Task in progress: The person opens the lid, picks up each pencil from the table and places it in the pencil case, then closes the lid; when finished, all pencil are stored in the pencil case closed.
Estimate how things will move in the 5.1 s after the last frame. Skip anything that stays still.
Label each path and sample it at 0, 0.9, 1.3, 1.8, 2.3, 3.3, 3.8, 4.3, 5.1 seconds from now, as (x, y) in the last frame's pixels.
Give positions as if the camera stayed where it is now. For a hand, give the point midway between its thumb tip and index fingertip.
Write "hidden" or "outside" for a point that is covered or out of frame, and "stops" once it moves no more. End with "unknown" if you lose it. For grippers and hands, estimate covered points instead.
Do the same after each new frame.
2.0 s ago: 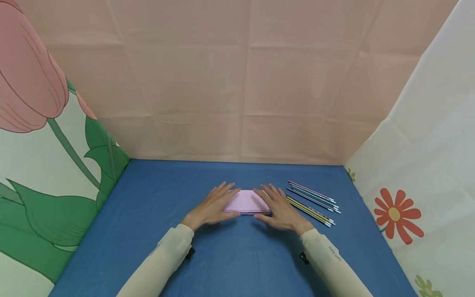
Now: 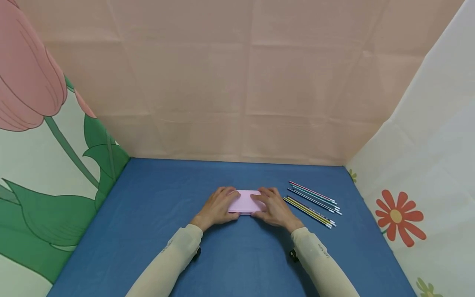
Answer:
left hand: (237, 204) (236, 204) (223, 204) (221, 203) (221, 203) (220, 196) (219, 195) (219, 199) (223, 201)
right hand: (249, 205) (249, 205) (249, 205) (250, 203) (262, 201) (268, 182) (267, 184) (259, 197) (258, 200)

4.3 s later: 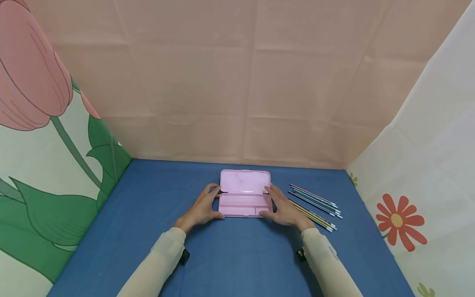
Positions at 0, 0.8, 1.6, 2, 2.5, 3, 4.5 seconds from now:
right hand: (259, 199) (258, 202) (261, 200) (275, 201) (297, 212) (307, 219) (307, 223)

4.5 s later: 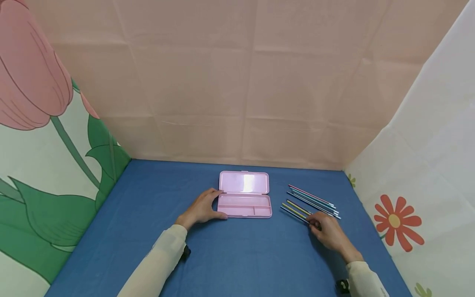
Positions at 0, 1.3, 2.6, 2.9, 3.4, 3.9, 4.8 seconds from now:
dark blue pencil: (302, 219) (253, 202) hidden hidden hidden hidden hidden
right hand: (305, 223) (257, 202) (246, 205) (245, 203) (257, 197) (276, 208) (303, 220)

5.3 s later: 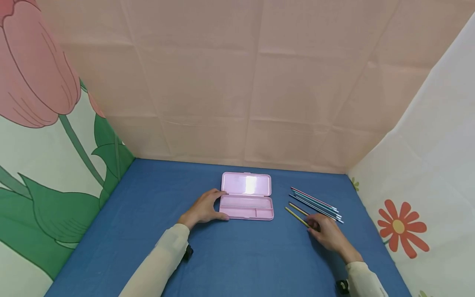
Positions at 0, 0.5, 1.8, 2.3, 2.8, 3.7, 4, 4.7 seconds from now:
yellow pencil: (305, 224) (305, 223) (252, 202) (245, 204) stops
right hand: (303, 225) (303, 225) (252, 203) (244, 204) (242, 205) (250, 205) (260, 205) (292, 212)

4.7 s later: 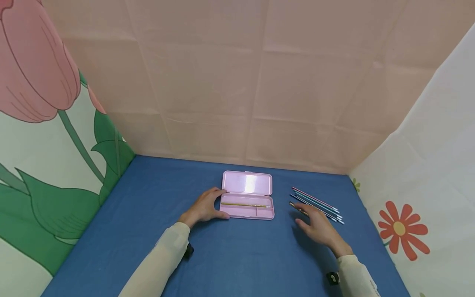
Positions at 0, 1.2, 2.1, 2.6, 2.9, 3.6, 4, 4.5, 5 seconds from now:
yellow pencil: (296, 206) (311, 219) (311, 225) (311, 224) (309, 219) (286, 208) (269, 203) (252, 202) (247, 202)
right hand: (292, 212) (309, 220) (308, 226) (309, 226) (307, 221) (284, 210) (268, 204) (251, 203) (244, 201)

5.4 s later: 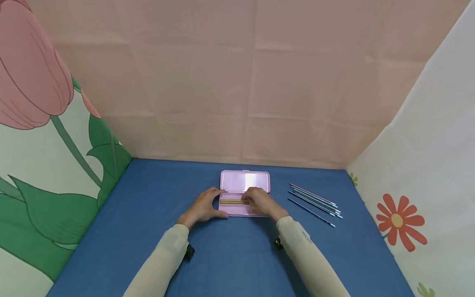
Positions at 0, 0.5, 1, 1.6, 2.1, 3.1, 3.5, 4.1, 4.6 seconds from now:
dark blue pencil: (311, 212) (311, 212) (311, 212) (311, 212) (311, 212) (306, 212) (304, 206) (289, 203) (270, 199)
right hand: (241, 200) (240, 203) (241, 200) (263, 202) (294, 208) (310, 216) (310, 210) (295, 204) (278, 202)

